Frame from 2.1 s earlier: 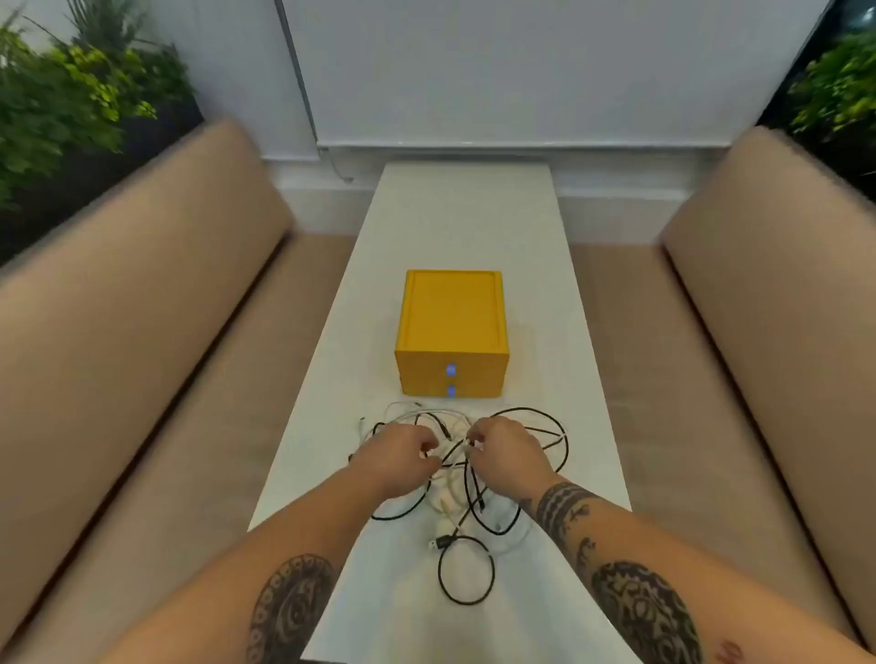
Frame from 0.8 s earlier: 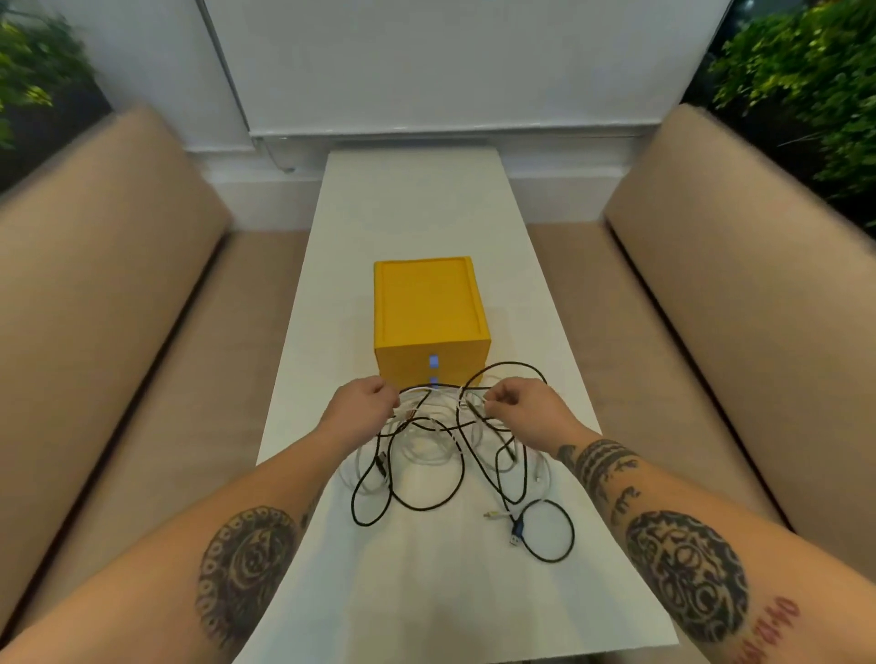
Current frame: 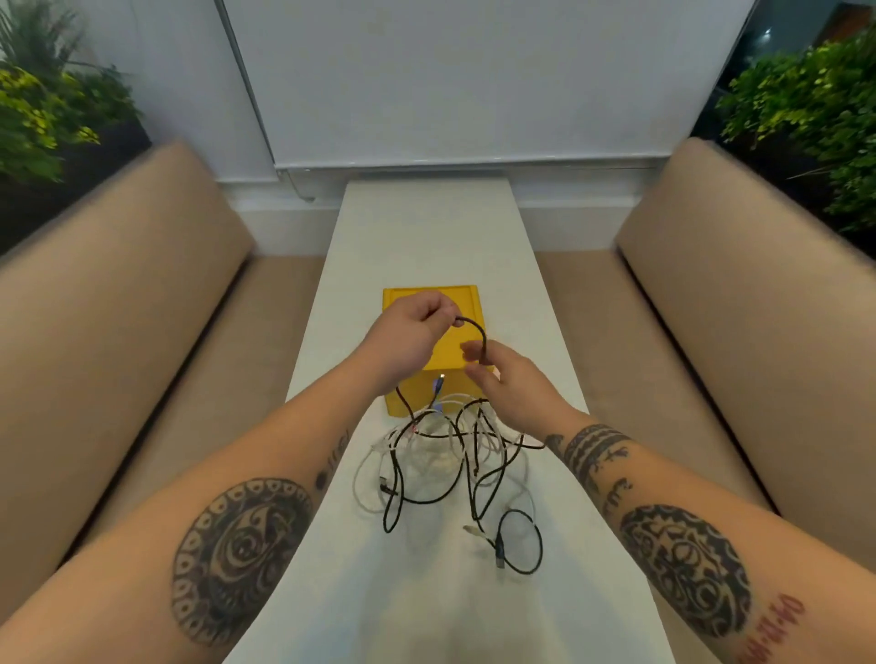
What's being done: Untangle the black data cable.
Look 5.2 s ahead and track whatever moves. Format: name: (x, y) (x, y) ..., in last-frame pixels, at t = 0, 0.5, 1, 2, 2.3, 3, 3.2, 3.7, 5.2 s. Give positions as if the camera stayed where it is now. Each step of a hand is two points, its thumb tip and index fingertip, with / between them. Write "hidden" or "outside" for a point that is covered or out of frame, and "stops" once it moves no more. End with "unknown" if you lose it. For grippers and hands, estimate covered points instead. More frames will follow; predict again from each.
black data cable: (458, 438) (438, 398) (436, 391) (458, 364) (454, 375) (404, 409) (401, 414) (406, 434) (408, 428)
bundle of white cables: (438, 449) (438, 449) (438, 449) (453, 457) (453, 458) (425, 458) (419, 461) (422, 460) (434, 490)
left hand: (450, 307)/(459, 324) (472, 352)/(462, 328) (457, 315)/(456, 322) (462, 419)/(457, 412) (471, 393)/(457, 408) (397, 337)/(404, 349) (391, 341)/(396, 355) (431, 373)/(436, 387) (401, 331)/(408, 338)
right hand: (468, 364)/(462, 355) (435, 233)/(425, 236) (448, 283)/(453, 256) (468, 251)/(460, 259) (455, 260)/(449, 267) (452, 427)/(461, 434) (443, 422)/(443, 423) (437, 408)/(423, 396) (485, 476)/(456, 443)

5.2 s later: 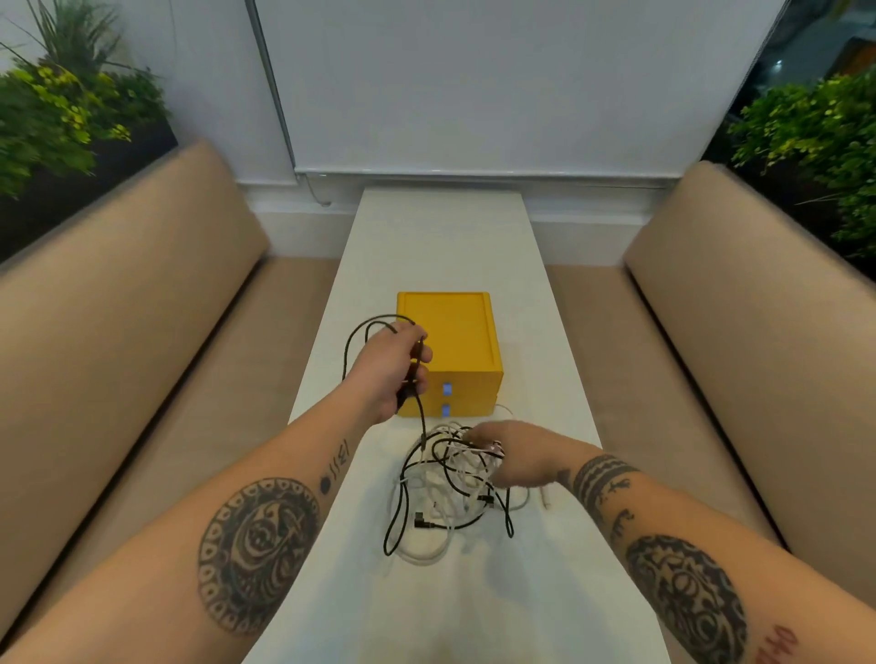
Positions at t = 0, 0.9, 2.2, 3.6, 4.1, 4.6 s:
black data cable: (422, 424) (444, 409) (450, 393) (447, 426) (426, 383) (420, 354)
left hand: (420, 330)/(427, 337) (411, 340)/(416, 357) (394, 361)/(349, 395) (362, 287)/(404, 311) (362, 251)/(380, 307) (424, 167)/(450, 200)
right hand: (494, 476)/(466, 443) (444, 335)/(442, 351) (434, 292)/(443, 302) (463, 450)/(438, 430) (506, 346)/(493, 356) (466, 417)/(435, 404)

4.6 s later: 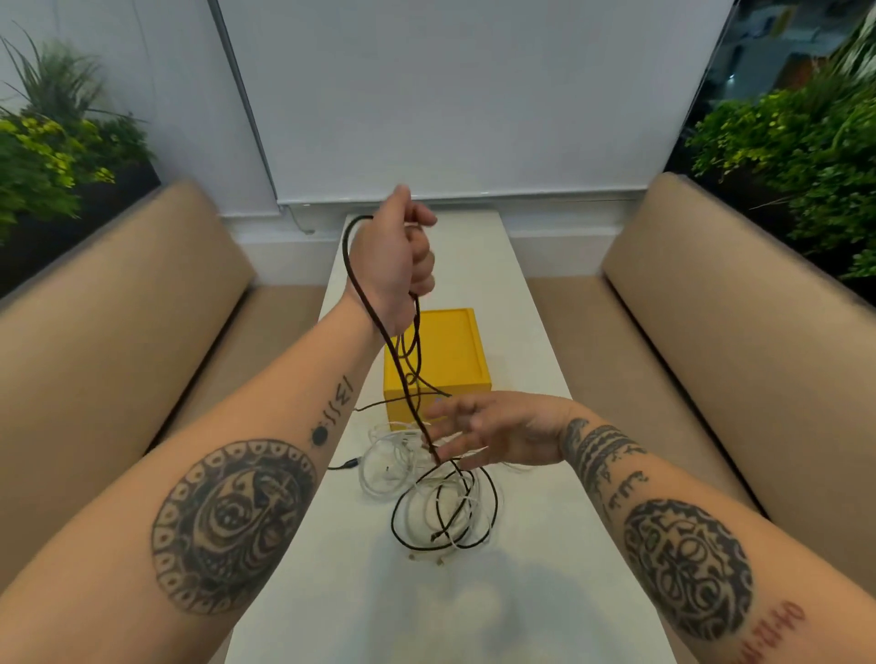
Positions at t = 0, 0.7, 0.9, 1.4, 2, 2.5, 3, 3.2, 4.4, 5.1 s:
black data cable: (408, 370) (388, 328) (417, 353) (453, 373) (392, 248) (357, 195) (367, 237) (399, 222) (388, 348) (424, 369)
bundle of white cables: (424, 486) (424, 486) (424, 486) (424, 486) (444, 461) (435, 456) (439, 457) (462, 446) stops
left hand: (401, 197)/(426, 225) (367, 135)/(388, 179) (428, 279)/(424, 283) (496, 370)/(486, 346) (396, 171)/(423, 202) (303, 78)/(357, 108) (336, 130)/(379, 174) (357, 93)/(405, 151) (372, 264)/(379, 306) (463, 353)/(453, 362)
right hand: (455, 427)/(426, 417) (449, 365)/(438, 383) (459, 319)/(442, 333) (449, 229)/(437, 241) (484, 460)/(480, 453) (486, 470)/(483, 474) (460, 451)/(491, 463) (444, 405)/(465, 370) (471, 326)/(459, 314) (436, 279)/(432, 262)

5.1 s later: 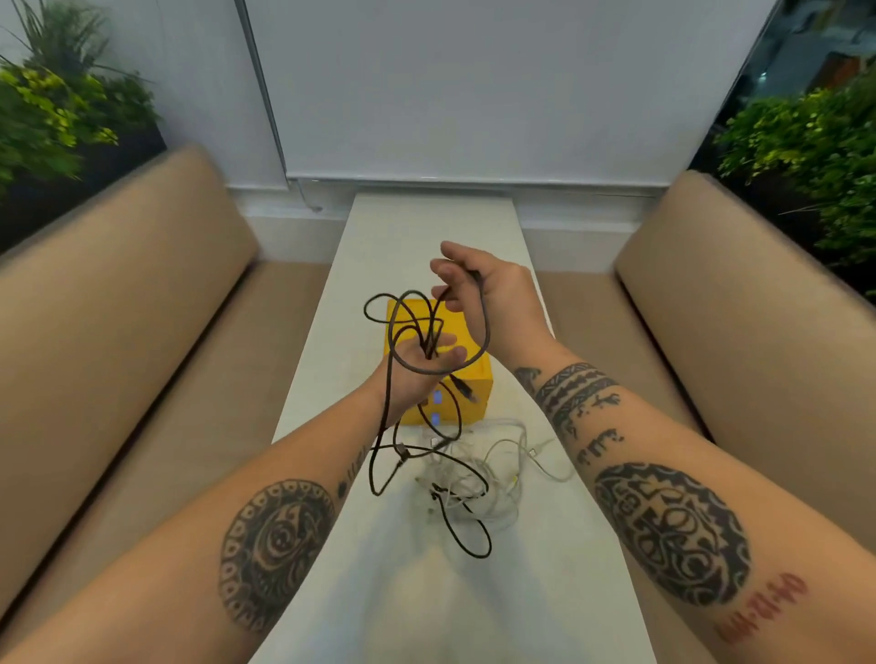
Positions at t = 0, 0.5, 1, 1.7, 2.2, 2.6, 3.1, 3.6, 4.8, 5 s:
black data cable: (424, 363) (355, 308) (395, 398) (405, 410) (353, 370) (347, 343) (336, 432) (358, 458) (369, 460) (368, 462)
bundle of white cables: (479, 472) (470, 460) (466, 454) (463, 438) (461, 467) (446, 463) (437, 485) (427, 479) stops
left hand: (466, 349)/(456, 357) (352, 244)/(375, 256) (409, 355)/(421, 371) (433, 371)/(445, 384) (349, 319)/(368, 329) (327, 294)/(346, 305) (326, 384)/(335, 411) (374, 429)/(386, 434) (392, 437)/(403, 445) (389, 435)/(394, 437)
right hand: (444, 269)/(441, 250) (477, 461)/(484, 452) (455, 397)/(459, 407) (460, 377)/(450, 356) (502, 466)/(484, 462) (483, 483)/(475, 482) (446, 485)/(443, 490) (438, 455)/(437, 450) (436, 454)/(428, 458) (434, 454)/(431, 463)

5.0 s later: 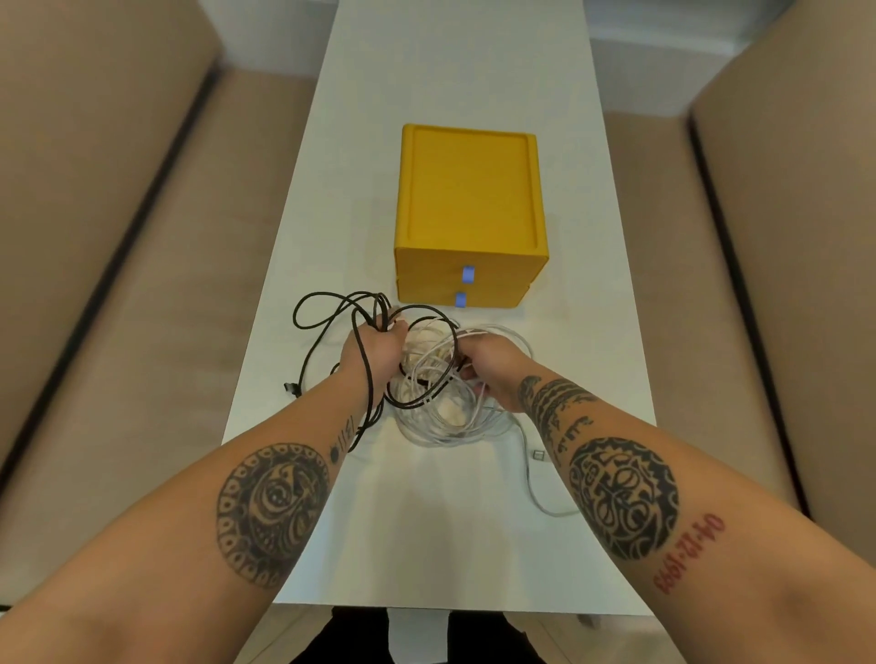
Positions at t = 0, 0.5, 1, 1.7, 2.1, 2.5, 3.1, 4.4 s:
black data cable: (376, 349) (367, 352) (350, 311) (370, 299) (309, 305) (325, 262) (372, 122) (401, 247)
bundle of white cables: (452, 386) (471, 381) (481, 354) (469, 376) (484, 367) (440, 377) (428, 375) (475, 363)
left hand: (404, 318)/(408, 320) (391, 312)/(401, 326) (345, 227)/(365, 238) (410, 262)/(424, 261) (312, 250)/(333, 256) (323, 162)/(335, 209) outside/(384, 14) (426, 205)/(447, 213)
right hand: (459, 346)/(456, 358) (503, 373)/(504, 379) (503, 362)/(512, 382) (440, 313)/(460, 282) (465, 191)/(447, 215) (522, 258)/(512, 250) (448, 319)/(439, 329) (478, 264)/(461, 285)

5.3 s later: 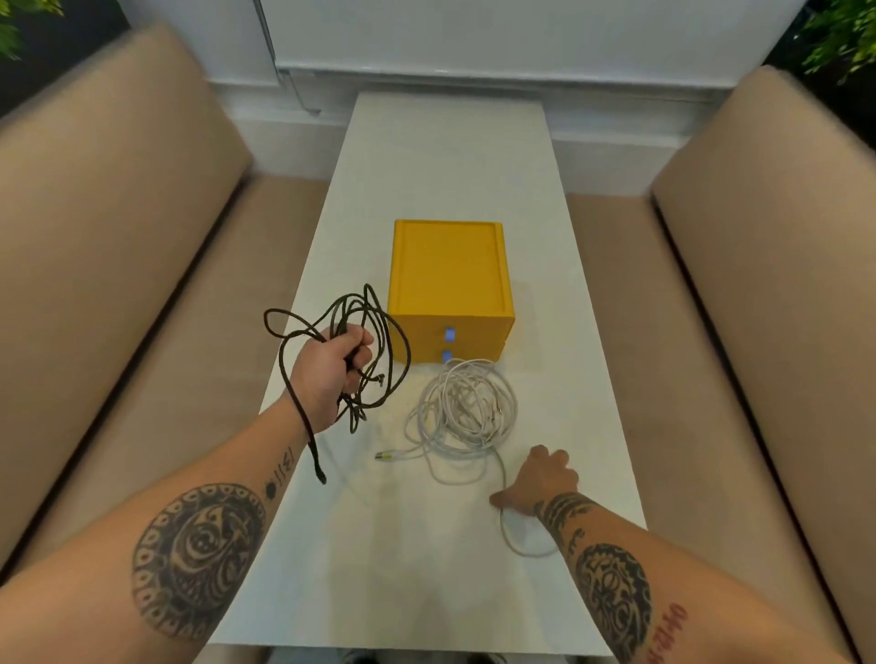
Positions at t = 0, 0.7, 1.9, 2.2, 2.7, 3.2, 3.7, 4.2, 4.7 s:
black data cable: (349, 359) (392, 385) (385, 428) (443, 536) (394, 519) (421, 493) (437, 555) (425, 471) (485, 383)
left hand: (355, 329)/(367, 343) (412, 368)/(422, 379) (355, 328)/(363, 373) (465, 418)/(468, 435) (438, 371)/(420, 446) (354, 446)/(389, 409) (498, 443)/(509, 435) (278, 389)/(280, 401) (214, 344)/(211, 377)
right hand: (489, 496)/(537, 462) (512, 384)/(505, 378) (624, 471)/(607, 480) (525, 460)/(573, 399) (485, 379)/(438, 398) (580, 327)/(534, 335) (545, 250)/(498, 279) (772, 302)/(799, 301) (782, 369)/(791, 367)

